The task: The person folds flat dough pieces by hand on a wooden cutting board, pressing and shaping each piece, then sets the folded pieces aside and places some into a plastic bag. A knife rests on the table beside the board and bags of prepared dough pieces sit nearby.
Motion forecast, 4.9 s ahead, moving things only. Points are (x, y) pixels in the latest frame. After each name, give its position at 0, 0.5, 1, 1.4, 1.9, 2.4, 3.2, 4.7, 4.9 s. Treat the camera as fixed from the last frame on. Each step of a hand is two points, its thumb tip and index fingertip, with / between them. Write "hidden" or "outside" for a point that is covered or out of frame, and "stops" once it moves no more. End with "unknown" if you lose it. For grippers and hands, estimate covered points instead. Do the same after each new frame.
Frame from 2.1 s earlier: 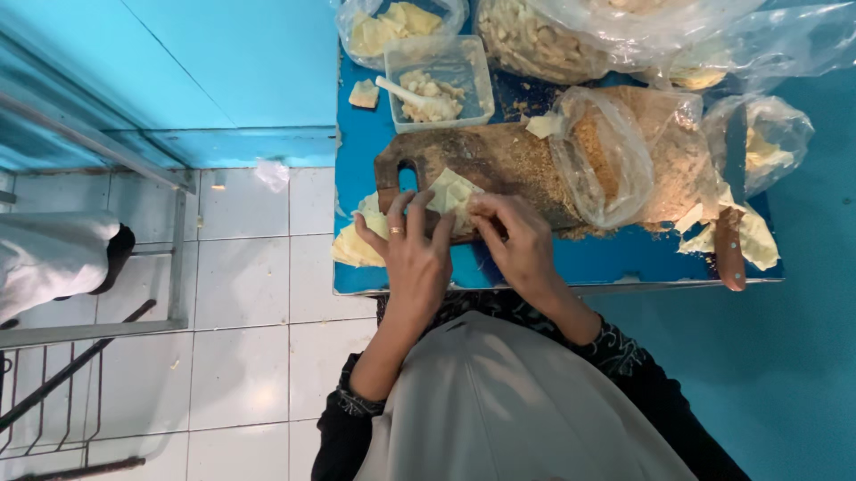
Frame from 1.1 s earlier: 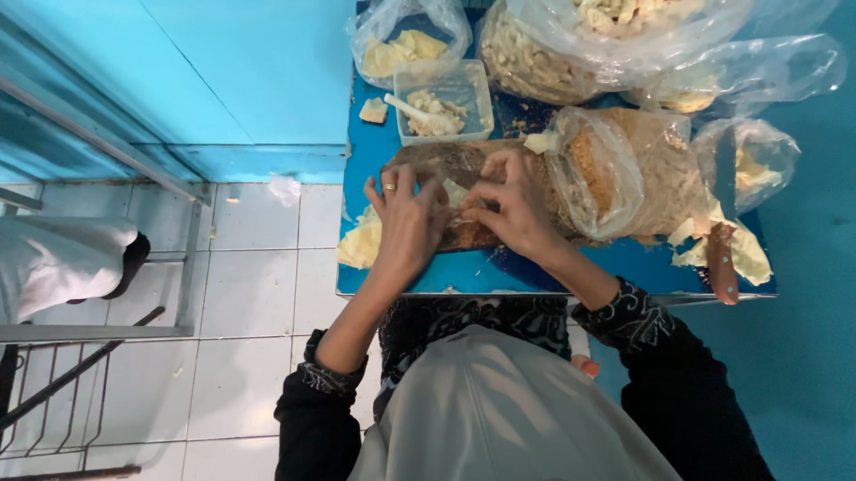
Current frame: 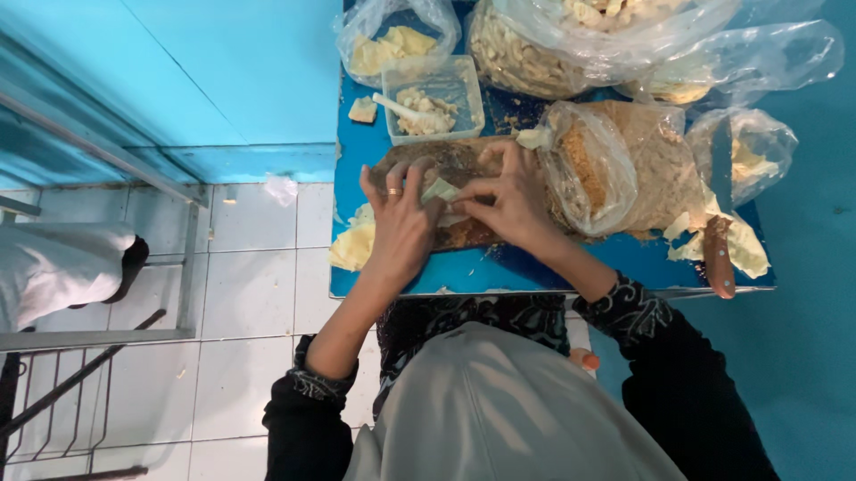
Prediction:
pale dough wrapper: (443, 194) (443, 196) (448, 190) (450, 191) (452, 184) (475, 157) hidden hidden hidden
left hand: (434, 213)/(435, 209) (436, 214)/(431, 185) (433, 206)/(437, 187) (439, 208)/(438, 206) (412, 209)/(401, 179) (417, 212)/(406, 190) (411, 207)/(406, 192) (432, 204)/(434, 184) (441, 206)/(441, 193)
right hand: (460, 211)/(464, 202) (456, 204)/(459, 194) (455, 193)/(464, 184) (462, 204)/(464, 181) (452, 163)/(461, 156) (482, 169)/(485, 151) (578, 184)/(575, 168) (491, 209)/(475, 192) (499, 210)/(481, 196)

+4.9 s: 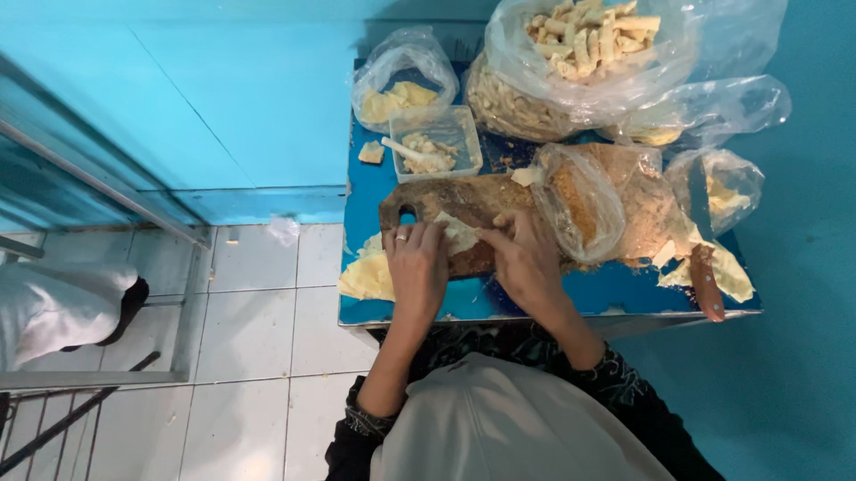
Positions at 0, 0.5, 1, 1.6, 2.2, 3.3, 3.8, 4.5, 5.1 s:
pale dough wrapper: (456, 234) (454, 234) (448, 227) (448, 229) (444, 225) (445, 222) (448, 224) (449, 224) (439, 216)
left hand: (442, 241)/(442, 228) (434, 243)/(429, 230) (434, 249)/(437, 240) (431, 263)/(439, 241) (436, 261)/(436, 237) (432, 239)/(431, 231) (434, 240)/(432, 222) (433, 236)/(433, 219) (350, 264)/(344, 239)
right hand: (497, 244)/(480, 231) (495, 243)/(479, 227) (471, 245)/(458, 225) (467, 240)/(467, 221) (457, 248)/(454, 228) (454, 238)/(453, 228) (450, 246)/(455, 238) (453, 238)/(453, 226) (438, 198)/(445, 194)

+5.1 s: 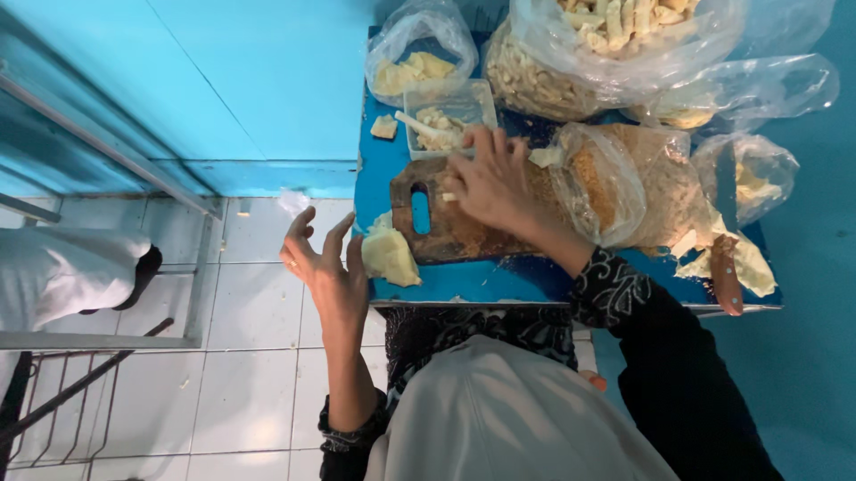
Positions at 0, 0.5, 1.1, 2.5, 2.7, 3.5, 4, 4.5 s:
pale dough wrapper: (451, 196) (461, 184) (633, 54) stops
pale dough wrapper: hidden hidden hidden (454, 229) (542, 191) (463, 241) (465, 263) (549, 233)
pale dough wrapper: hidden hidden hidden hidden hidden hidden (382, 229) (406, 241)
left hand: (358, 241)/(353, 216) (365, 249)/(358, 229) (358, 244)/(357, 229) (416, 251)/(405, 235) (416, 256)/(418, 247) (425, 228)/(426, 224) (353, 243)/(364, 236) (367, 240)/(388, 221)
right hand: (450, 177)/(458, 173) (464, 192)/(467, 177) (409, 278)/(407, 255) (483, 239)/(482, 231) (544, 204)/(552, 188) (481, 250)/(490, 223) (487, 268)/(483, 237) (600, 226)/(544, 212)

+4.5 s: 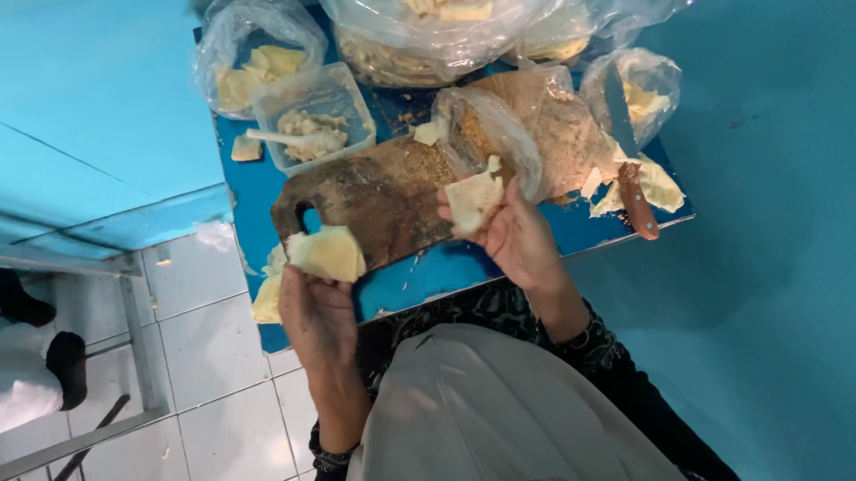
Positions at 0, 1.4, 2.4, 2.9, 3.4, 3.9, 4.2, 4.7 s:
pale dough wrapper: (472, 200) (380, 206) stops
pale dough wrapper: (332, 254) (327, 262) (406, 217) (379, 232) (389, 225) stops
pale dough wrapper: hidden hidden hidden (331, 257) (373, 240) (408, 232) (439, 187) (406, 211)
pale dough wrapper: hidden hidden hidden hidden hidden (365, 242) (324, 257) (341, 260)
left hand: (286, 270)/(304, 240) (310, 273)/(316, 257) (360, 248)/(353, 244) (301, 272)/(307, 268) (366, 263)/(368, 261) (351, 257)/(357, 252) (311, 275)/(314, 274) (331, 278)/(316, 275)
right hand: (518, 180)/(462, 180) (409, 215)/(396, 202) (438, 197)/(422, 189) (414, 235)/(382, 216) (396, 259)/(397, 235) (430, 221)/(423, 215) (444, 208)/(439, 178) (422, 210)/(416, 179)

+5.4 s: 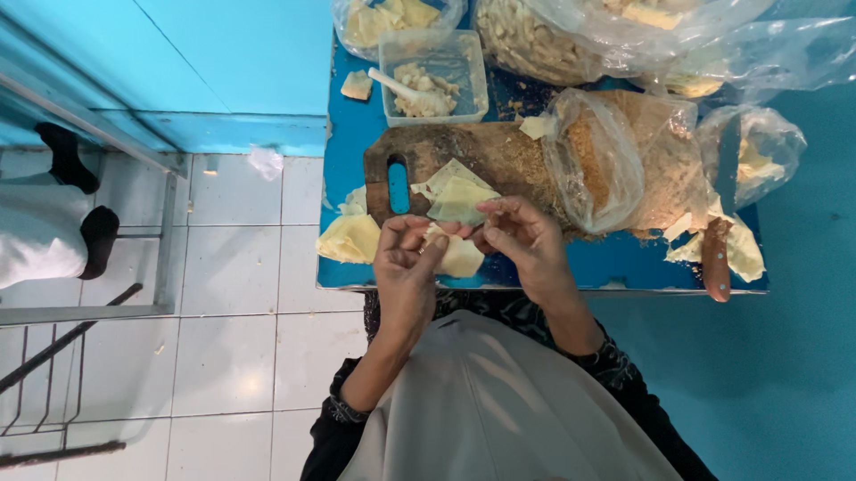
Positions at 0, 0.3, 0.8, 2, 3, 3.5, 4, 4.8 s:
pale dough wrapper: (456, 254) (444, 239) (471, 244) (470, 202) (468, 202) (463, 210) stops
left hand: (440, 238)/(426, 222) (437, 238)/(420, 227) (447, 245)/(437, 235) (488, 235)/(467, 215) (480, 234)/(463, 221) (470, 236)/(448, 233) (427, 246)/(414, 237) (438, 236)/(430, 235)
right hand: (489, 228)/(483, 205) (471, 245)/(478, 205) (483, 245)/(487, 198) (499, 109)/(503, 111) (508, 194)/(451, 174) (614, 204)/(569, 187) (595, 215)/(579, 163) (461, 232)/(457, 214)

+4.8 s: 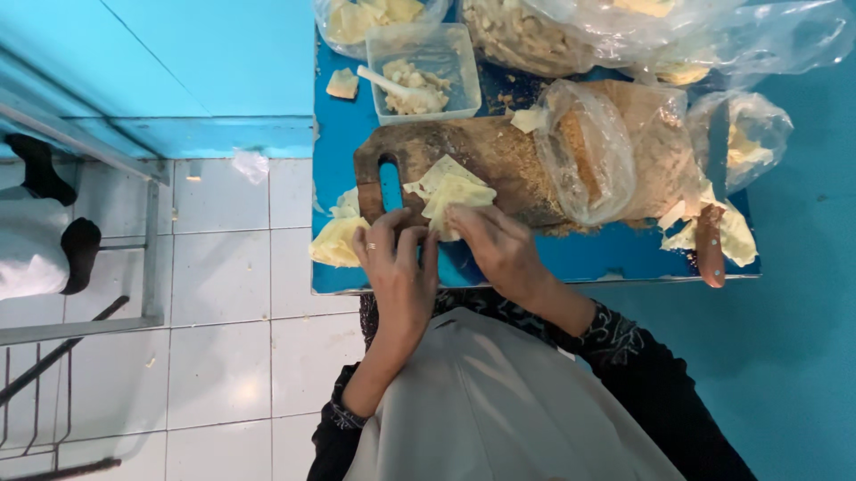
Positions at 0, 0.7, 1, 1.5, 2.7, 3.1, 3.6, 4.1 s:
pale dough wrapper: (455, 203) (458, 205) (456, 203) (453, 199) (449, 198) (449, 193) (448, 201) (446, 183)
left hand: (432, 234)/(424, 233) (437, 231)/(443, 219) (445, 228)/(444, 217) (447, 233)/(437, 223) (441, 218)/(434, 210) (443, 210)/(434, 201) (441, 208)/(440, 197) (446, 214)/(439, 172)
right hand: (455, 229)/(451, 210) (500, 227)/(487, 210) (483, 224)/(485, 206) (470, 248)/(465, 217) (457, 214)/(462, 203) (451, 224)/(461, 208) (455, 210)/(460, 192) (457, 182)/(464, 169)

